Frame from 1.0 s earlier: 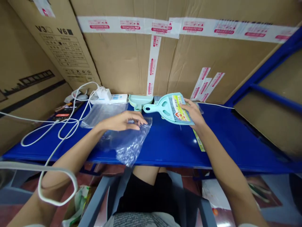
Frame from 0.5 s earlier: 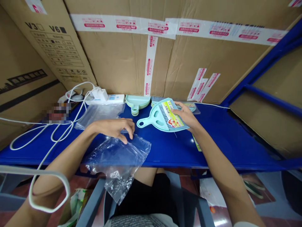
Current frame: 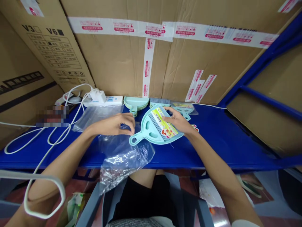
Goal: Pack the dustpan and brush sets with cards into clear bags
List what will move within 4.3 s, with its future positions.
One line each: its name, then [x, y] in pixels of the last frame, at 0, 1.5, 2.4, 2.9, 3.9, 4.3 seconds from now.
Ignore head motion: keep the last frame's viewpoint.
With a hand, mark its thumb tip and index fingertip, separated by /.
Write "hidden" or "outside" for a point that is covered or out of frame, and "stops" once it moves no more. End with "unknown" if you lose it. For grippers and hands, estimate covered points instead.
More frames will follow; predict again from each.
blue dustpan and brush set with card: [157, 126] [159, 113] [157, 114] [152, 111] [152, 115] [152, 115]
clear plastic bag: [125, 158] [149, 117] [149, 117] [148, 114] [147, 116] [146, 115]
left hand: [134, 135]/[134, 136] [136, 109]/[137, 117] [134, 109]/[133, 112] [129, 104]/[127, 107] stops
right hand: [160, 118]/[160, 109] [170, 106]/[172, 100] [173, 105]/[172, 102] [170, 107]/[170, 101] [171, 118]/[168, 101] [165, 120]/[164, 104]

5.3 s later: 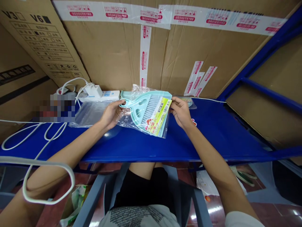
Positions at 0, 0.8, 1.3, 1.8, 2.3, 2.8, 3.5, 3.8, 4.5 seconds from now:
blue dustpan and brush set with card: [150, 112] [149, 115] [146, 114] [142, 106] stops
left hand: [125, 101]/[124, 104] [126, 101]/[123, 104] [123, 99]/[122, 102] [119, 96]/[119, 99] [124, 98]/[125, 100] stops
right hand: [166, 101]/[168, 103] [165, 102]/[163, 99] [175, 94]/[169, 103] [163, 104]/[158, 110] [165, 101]/[170, 97] [159, 108]/[170, 96] [159, 108]/[170, 93] [161, 107]/[170, 92] [157, 111]/[167, 99]

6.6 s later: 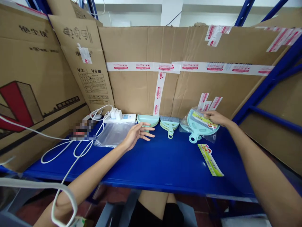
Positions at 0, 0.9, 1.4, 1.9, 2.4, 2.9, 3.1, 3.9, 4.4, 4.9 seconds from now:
blue dustpan and brush set with card: [201, 124] [194, 128] stops
clear plastic bag: [201, 125] [194, 128] stops
light blue dustpan: [148, 119] [148, 119] [148, 119] [149, 119] [175, 153] [177, 158] [156, 164] [152, 153] [150, 151] [149, 151]
light green dustpan: hidden hidden hidden [151, 124] [188, 156] [188, 156] [182, 153] stops
left hand: [145, 122]/[150, 126] [145, 123]/[148, 127] [148, 132]/[147, 130] [145, 126]/[143, 128] [178, 188]/[183, 191] [165, 189]/[172, 187] [147, 196]/[154, 196] [149, 181]/[150, 180] [151, 179]/[152, 178] [151, 183]/[150, 174]
right hand: [202, 115]/[198, 114] [197, 137]/[193, 134] [187, 121]/[184, 122] [204, 123]/[200, 123] [206, 123]/[201, 123] [196, 128]/[193, 128] [177, 143]/[177, 140] [183, 157]/[178, 142] stops

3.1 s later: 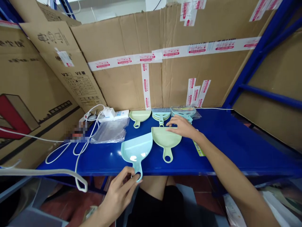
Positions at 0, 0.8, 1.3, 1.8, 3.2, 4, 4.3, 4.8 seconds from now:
light blue dustpan: [137, 149] [140, 141] stops
blue hand brush: [161, 113] [161, 113] [161, 113] [161, 113] [161, 113] [154, 112] hidden hidden
green brush with grey bristles: hidden hidden hidden hidden hidden [155, 100] [142, 116] [131, 110]
left hand: [135, 178]/[141, 177] [138, 165]/[140, 165] [140, 164]/[142, 163] [139, 167]/[139, 159] [132, 112]/[131, 116] [139, 113]/[136, 104] [140, 114]/[140, 111] [130, 109]/[128, 106]
right hand: [166, 130]/[167, 127] [172, 142]/[169, 129] [172, 142]/[169, 130] [173, 142]/[169, 129] [161, 123]/[159, 125] [172, 102]/[176, 100] [162, 110]/[159, 107] [158, 129]/[158, 125]

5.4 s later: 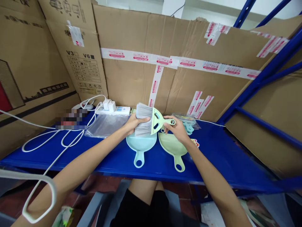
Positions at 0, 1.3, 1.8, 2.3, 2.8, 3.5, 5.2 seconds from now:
blue hand brush: hidden [131, 112] [141, 105] [144, 110] [145, 112] [147, 110] [141, 108]
green brush with grey bristles: [151, 120] [153, 117] [174, 113] [170, 113] [167, 114] [164, 114] [156, 117]
left hand: [151, 118]/[149, 114] [146, 114]/[144, 111] [140, 106]/[135, 106] [141, 107]/[135, 106] [143, 110]/[137, 108] [142, 110]/[130, 102] unknown
right hand: [165, 122]/[165, 117] [166, 121]/[166, 121] [187, 113]/[190, 113] [183, 113]/[186, 113] [180, 114]/[182, 113] [175, 117]/[177, 117] [164, 123]/[168, 121]

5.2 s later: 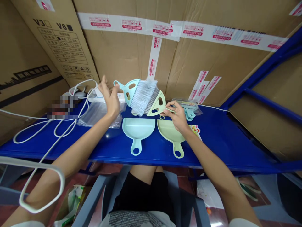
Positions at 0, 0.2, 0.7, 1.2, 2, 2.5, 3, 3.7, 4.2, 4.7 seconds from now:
blue hand brush: [138, 94] [139, 96] [142, 96] [139, 100] [137, 106] [139, 126] stops
green brush with grey bristles: [153, 102] [153, 104] [153, 103] [160, 103] [174, 113] [174, 130] stops
right hand: [163, 109]/[168, 107] [161, 110]/[165, 109] [163, 109]/[165, 111] [176, 108]/[170, 111] [190, 125]/[185, 122] [185, 142]/[174, 138] [171, 157]/[171, 139] [181, 148]/[171, 140] [180, 147]/[170, 134] [181, 143]/[171, 136]

